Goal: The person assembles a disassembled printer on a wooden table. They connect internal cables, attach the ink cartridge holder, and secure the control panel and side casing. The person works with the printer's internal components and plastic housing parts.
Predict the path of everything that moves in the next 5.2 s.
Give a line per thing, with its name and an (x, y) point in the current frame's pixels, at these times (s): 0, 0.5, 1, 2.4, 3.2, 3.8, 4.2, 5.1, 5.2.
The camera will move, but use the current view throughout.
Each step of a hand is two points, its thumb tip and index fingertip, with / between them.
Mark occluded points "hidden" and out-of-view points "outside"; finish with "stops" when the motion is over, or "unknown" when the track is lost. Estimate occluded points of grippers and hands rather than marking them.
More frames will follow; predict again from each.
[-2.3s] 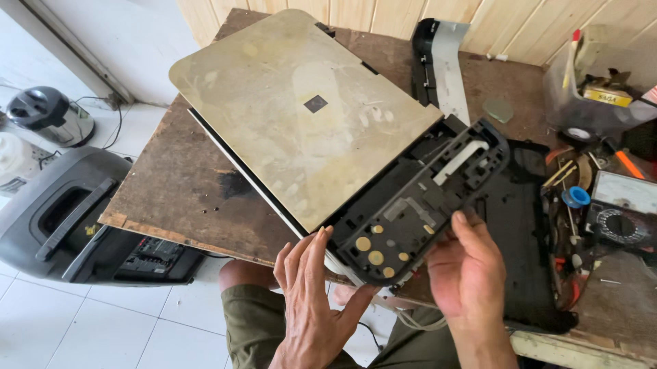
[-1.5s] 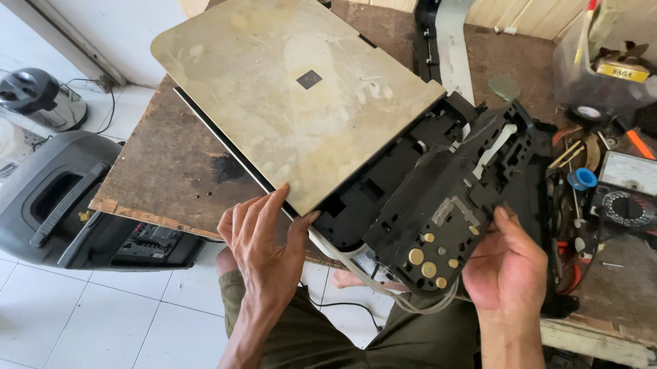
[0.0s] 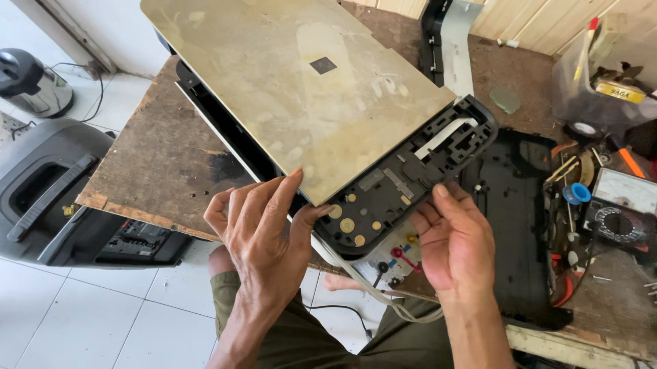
flat translucent ink tubing: (395, 305) (395, 305) (395, 305) (334, 249) (310, 258) (350, 283) (345, 294) (315, 269) (310, 264)
left hand: (328, 204)/(302, 184) (325, 209)/(298, 187) (327, 201)/(304, 181) (330, 203)/(304, 179) (329, 208)/(302, 174) (330, 260)/(317, 221) (320, 256)/(304, 239) (306, 234)/(296, 235) (299, 229)/(298, 229)
right hand: (441, 199)/(444, 190) (446, 196)/(460, 182) (367, 260)/(353, 219) (329, 266)/(325, 256) (310, 280)/(306, 252) (376, 265)/(376, 236) (379, 247)/(376, 232) (365, 252)/(361, 232) (368, 251)/(362, 232)

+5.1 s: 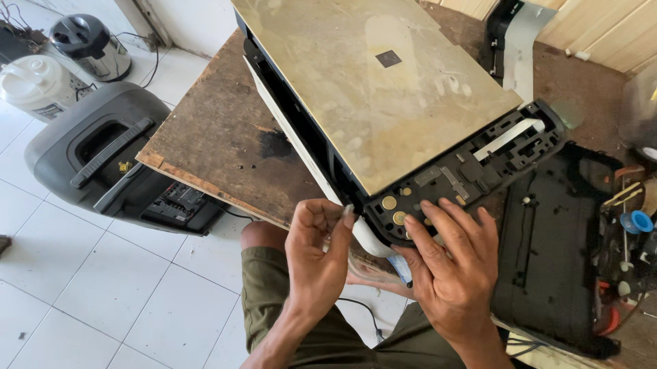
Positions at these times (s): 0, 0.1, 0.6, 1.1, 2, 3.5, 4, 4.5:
black control panel with round buttons: (462, 172) (463, 171) (470, 176) (445, 183) (443, 175) (429, 174) (459, 175) (468, 173)
flat translucent ink tubing: (351, 256) (347, 251) (395, 277) (426, 307) stops
left hand: (349, 220)/(339, 219) (342, 215)/(341, 214) (376, 235)/(362, 211) (385, 198)/(361, 154) (392, 179)/(375, 147) (390, 174)/(374, 144) (403, 171)/(388, 138) (415, 170)/(396, 134)
right hand: (406, 247)/(405, 226) (409, 246)/(406, 227) (498, 219)/(525, 191) (542, 129)/(556, 162) (556, 115)/(572, 153) (542, 127)/(537, 142) (445, 248)/(430, 179) (457, 234)/(425, 173)

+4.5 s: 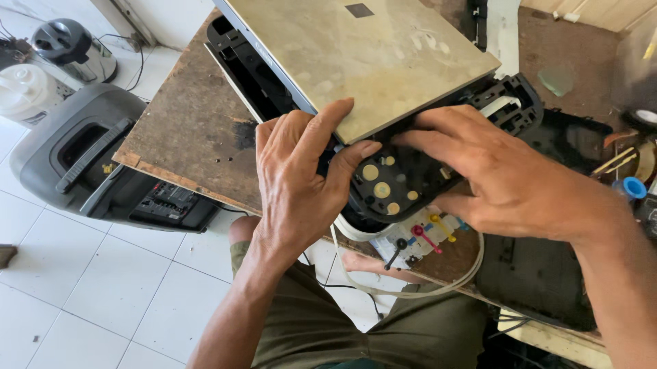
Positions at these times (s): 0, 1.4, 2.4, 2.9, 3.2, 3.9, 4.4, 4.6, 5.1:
beige-lidded Canon printer: (359, 67) (357, 69) (368, 77) (371, 65) (373, 54) (373, 60) (369, 69) stops
black control panel with round buttons: (436, 149) (438, 141) (448, 152) (432, 157) (425, 155) (432, 165) (441, 161) (437, 160) (431, 166)
left hand: (374, 148)/(350, 112) (379, 143)/(355, 111) (387, 150)/(360, 115) (381, 145)/(356, 106) (370, 143)/(347, 105) (373, 150)/(353, 115) (378, 159)/(355, 123) (376, 160)/(353, 125) (367, 163)/(348, 128)
right hand: (429, 212)/(391, 152) (426, 221)/(384, 168) (436, 222)/(394, 162) (482, 179)/(433, 126) (476, 183)/(429, 126) (456, 199)/(404, 153) (454, 199)/(404, 154) (450, 209)/(401, 151) (462, 208)/(411, 154)

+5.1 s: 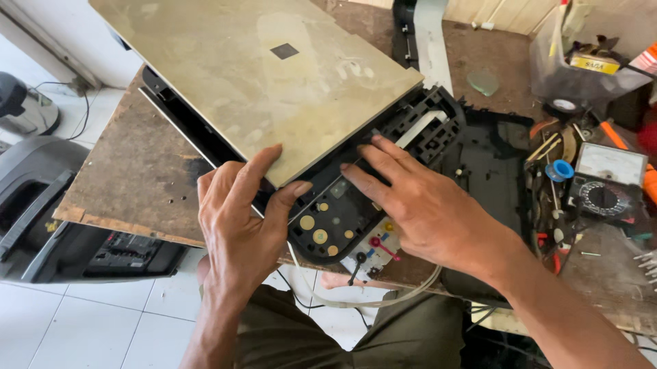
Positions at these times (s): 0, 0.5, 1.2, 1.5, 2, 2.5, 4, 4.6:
black control panel with round buttons: (372, 176) (382, 173) (376, 167) (378, 169) (382, 166) (388, 174) (515, 204) (505, 218)
left hand: (305, 184)/(279, 154) (296, 193)/(272, 164) (291, 180)/(266, 154) (292, 183)/(269, 158) (300, 178)/(275, 150) (305, 184)/(279, 154) (177, 174)/(167, 148) (126, 84)/(142, 86)
right hand: (407, 212)/(349, 169) (392, 215)/(377, 164) (410, 175)/(437, 113) (412, 184)/(443, 128) (386, 204)/(347, 164) (404, 215)/(358, 168) (536, 235)/(485, 195) (535, 241)/(480, 218)

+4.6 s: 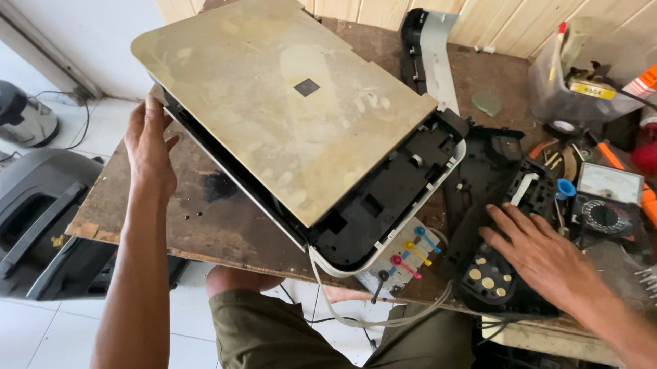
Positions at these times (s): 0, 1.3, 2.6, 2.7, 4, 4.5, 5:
beige-lidded Canon printer: (306, 123) (294, 130) (256, 158) (256, 157) (220, 181) (229, 178) (241, 172)
ink tank with coloured plugs: (402, 258) (409, 256) (440, 244) (442, 241) (448, 230) stops
curved black and white casing piece: (431, 59) (431, 59) (431, 59) (431, 59) (430, 61) (442, 83) (442, 83)
left hand: (150, 106)/(162, 107) (169, 109)/(173, 101) (119, 228)/(118, 205) (119, 232)/(118, 204) (118, 276)/(97, 244) (119, 260)/(97, 231) (236, 265)/(225, 258)
right hand: (539, 258)/(486, 236) (428, 276)/(429, 257) (442, 239)/(456, 212) (442, 237)/(456, 209) (441, 131)/(441, 123) (447, 168)/(447, 153) (415, 188)/(416, 169)

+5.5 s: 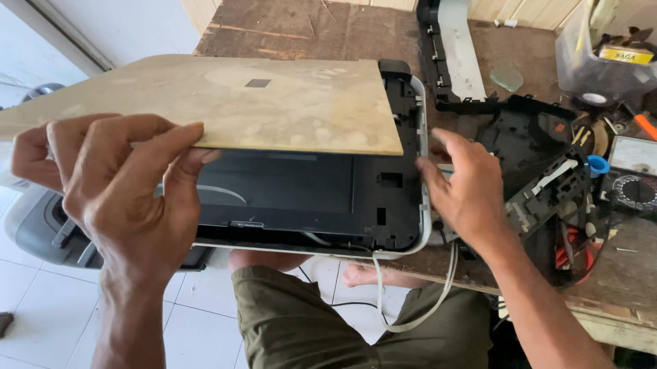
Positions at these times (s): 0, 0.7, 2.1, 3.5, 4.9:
beige-lidded Canon printer: (251, 154) (257, 149) (248, 131) (254, 141) (249, 142)
left hand: (207, 143)/(207, 140) (256, 232)/(240, 219) (232, 153)/(220, 125) (235, 163)/(237, 158) (195, 154)/(221, 151)
right hand: (418, 168)/(430, 141) (377, 237)/(398, 192) (339, 205)/(365, 218) (395, 195)/(384, 171) (226, 202)/(229, 169)

